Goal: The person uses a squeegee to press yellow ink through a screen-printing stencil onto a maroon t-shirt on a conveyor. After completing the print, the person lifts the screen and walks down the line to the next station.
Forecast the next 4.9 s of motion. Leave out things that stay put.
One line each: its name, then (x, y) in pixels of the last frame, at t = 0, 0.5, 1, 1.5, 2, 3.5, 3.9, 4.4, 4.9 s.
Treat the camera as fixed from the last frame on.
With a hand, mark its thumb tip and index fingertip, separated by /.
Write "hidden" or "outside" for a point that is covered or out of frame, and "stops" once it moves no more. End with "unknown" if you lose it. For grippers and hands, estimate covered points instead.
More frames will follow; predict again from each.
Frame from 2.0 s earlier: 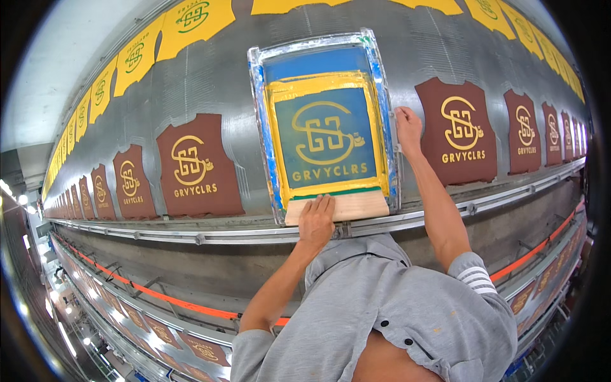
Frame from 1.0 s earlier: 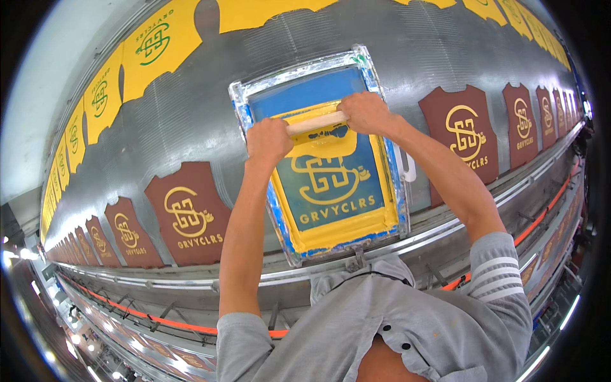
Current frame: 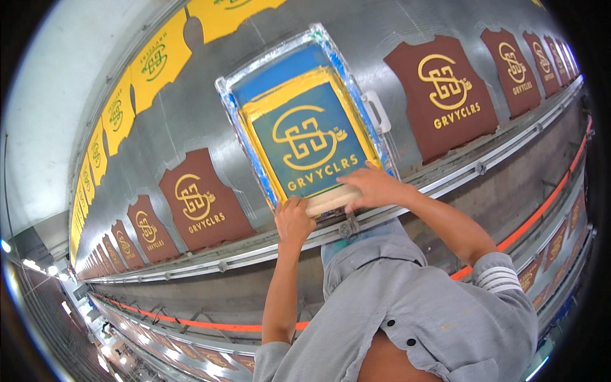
blue and yellow screen-printing frame: (305, 129) (299, 128) (204, 181) (206, 182) (198, 186) (216, 180) (172, 203) (167, 211) (165, 211)
wooden squeegee with green blade: (327, 200) (326, 197) (224, 241) (224, 225) (189, 172) (227, 232) (182, 248) (173, 257) (167, 238)
left hand: (310, 214)/(307, 200) (316, 209)/(318, 196) (218, 247)/(220, 236) (213, 231)/(215, 225) (180, 181)/(182, 178) (220, 238)/(219, 232) (178, 253)/(179, 249) (172, 262)/(170, 255) (159, 240)/(162, 235)
right hand: (350, 197)/(345, 173) (368, 81)/(370, 86) (237, 158)/(242, 157) (235, 156)/(241, 154) (205, 165)/(204, 161) (248, 139)/(256, 132) (190, 182)/(193, 178) (178, 195)/(181, 190) (153, 218)/(156, 215)

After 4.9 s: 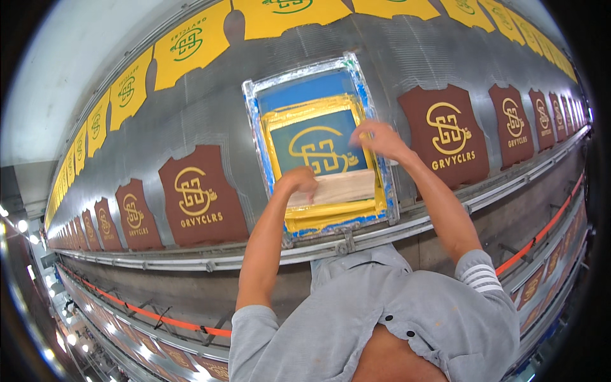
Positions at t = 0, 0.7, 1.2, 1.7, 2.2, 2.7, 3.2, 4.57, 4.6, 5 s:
blue and yellow screen-printing frame: (320, 151) (320, 151) (320, 151) (320, 147) (221, 170) (211, 178) (211, 177) (205, 181) (205, 181) (213, 178)
wooden squeegee with green blade: (328, 188) (316, 147) (334, 222) (333, 215) (231, 234) (212, 236) (219, 222) (215, 241) (215, 241) (214, 234)
left hand: (308, 191)/(310, 185) (291, 158)/(296, 148) (309, 233)/(313, 219) (319, 224)/(323, 213) (220, 242)/(221, 231) (200, 241)/(205, 232) (204, 228)/(206, 222) (200, 247)/(200, 236) (201, 247)/(201, 237) (207, 239)/(208, 231)
right hand: (357, 141)/(355, 140) (352, 146)/(348, 142) (363, 221)/(362, 216) (385, 125)/(388, 121) (264, 154)/(267, 154) (248, 161)/(253, 159) (248, 159)/(252, 158) (234, 243)/(232, 237) (234, 244)/(232, 237) (247, 162)/(257, 153)

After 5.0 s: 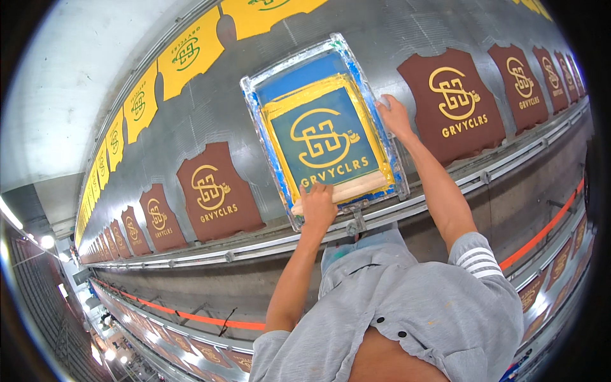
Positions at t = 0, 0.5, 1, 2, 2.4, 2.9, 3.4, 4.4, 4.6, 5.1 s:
blue and yellow screen-printing frame: (323, 132) (244, 156) (224, 174) (217, 175) (217, 175) (217, 175) (204, 179) (174, 201) (168, 204) (168, 204)
wooden squeegee with green blade: (340, 192) (258, 216) (229, 228) (208, 162) (221, 206) (234, 224) (215, 231) (180, 233) (174, 229) (155, 193)
left hand: (331, 201)/(331, 190) (253, 225)/(251, 215) (220, 234)/(224, 228) (194, 172)/(198, 165) (208, 216)/(211, 206) (219, 233)/(218, 226) (208, 238)/(210, 230) (172, 237)/(174, 230) (165, 234)/(168, 227) (149, 198)/(151, 195)
right hand: (378, 103)/(382, 96) (288, 133)/(289, 134) (256, 152)/(261, 152) (226, 155)/(226, 152) (240, 205)/(239, 201) (233, 204)/(234, 184) (227, 157)/(233, 152) (177, 189)/(182, 186) (164, 204)/(168, 195) (164, 188)/(163, 185)

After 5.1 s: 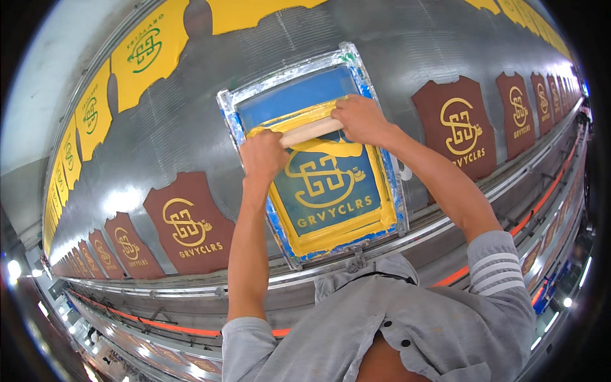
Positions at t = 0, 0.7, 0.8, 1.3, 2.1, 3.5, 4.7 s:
blue and yellow screen-printing frame: (316, 158) (316, 158) (316, 158) (315, 161) (193, 202) (184, 205) (185, 209)
wooden squeegee with green blade: (307, 132) (343, 234) (341, 233) (341, 229) (214, 259) (180, 204) (207, 263)
left hand: (278, 144)/(280, 138) (314, 245)/(318, 231) (315, 245)/(318, 231) (330, 238)/(330, 229) (203, 266)/(205, 257) (167, 212)/(170, 201) (197, 268)/(199, 260)
right hand: (349, 121)/(342, 117) (376, 229)/(373, 224) (374, 229)/(372, 222) (393, 124)/(393, 116) (235, 183)/(239, 177) (201, 201)/(197, 197) (216, 187)/(222, 183)

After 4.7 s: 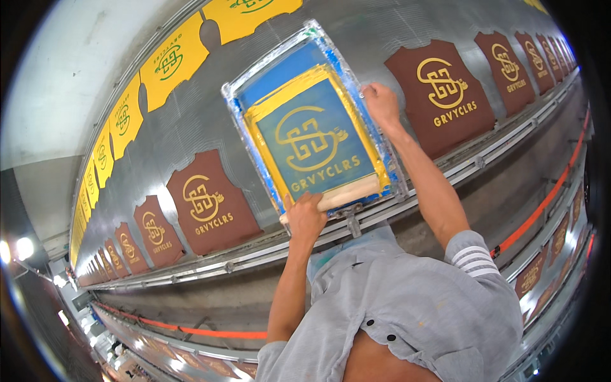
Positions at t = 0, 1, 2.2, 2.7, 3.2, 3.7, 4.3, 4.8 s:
blue and yellow screen-printing frame: (309, 129) (213, 186) (211, 185) (211, 185) (201, 186) (161, 216) (166, 214) (157, 221)
wooden squeegee with green blade: (330, 199) (229, 240) (205, 200) (223, 241) (223, 241) (176, 257) (177, 246) (152, 210)
left hand: (316, 209)/(319, 197) (221, 246)/(223, 237) (194, 212)/(194, 201) (212, 250)/(212, 242) (215, 247)/(217, 240) (173, 261)/(172, 255) (170, 250)/(172, 245) (147, 216)/(149, 212)
right hand: (362, 89)/(361, 92) (245, 154)/(249, 153) (225, 194)/(221, 190) (234, 241)/(234, 232) (237, 157)/(243, 150) (179, 198)/(183, 195) (176, 197)/(181, 191) (158, 206)/(159, 205)

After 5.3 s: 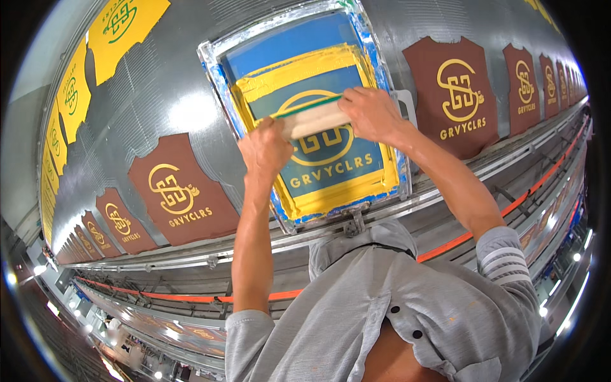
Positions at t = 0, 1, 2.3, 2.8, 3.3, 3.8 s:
blue and yellow screen-printing frame: (310, 117) (314, 112) (200, 157) (200, 163) stops
wooden squeegee with green blade: (311, 119) (333, 191) (211, 230) (181, 191) (175, 171) (217, 236)
left hand: (279, 137)/(283, 122) (320, 201)/(324, 189) (200, 234)/(203, 228) (173, 192)/(177, 187) (160, 185)/(164, 173) (206, 239)/(201, 228)
right hand: (355, 116)/(350, 111) (390, 80)/(388, 73) (230, 142)/(230, 137) (196, 188)/(195, 172) (197, 163)/(192, 158) (239, 235)/(237, 230)

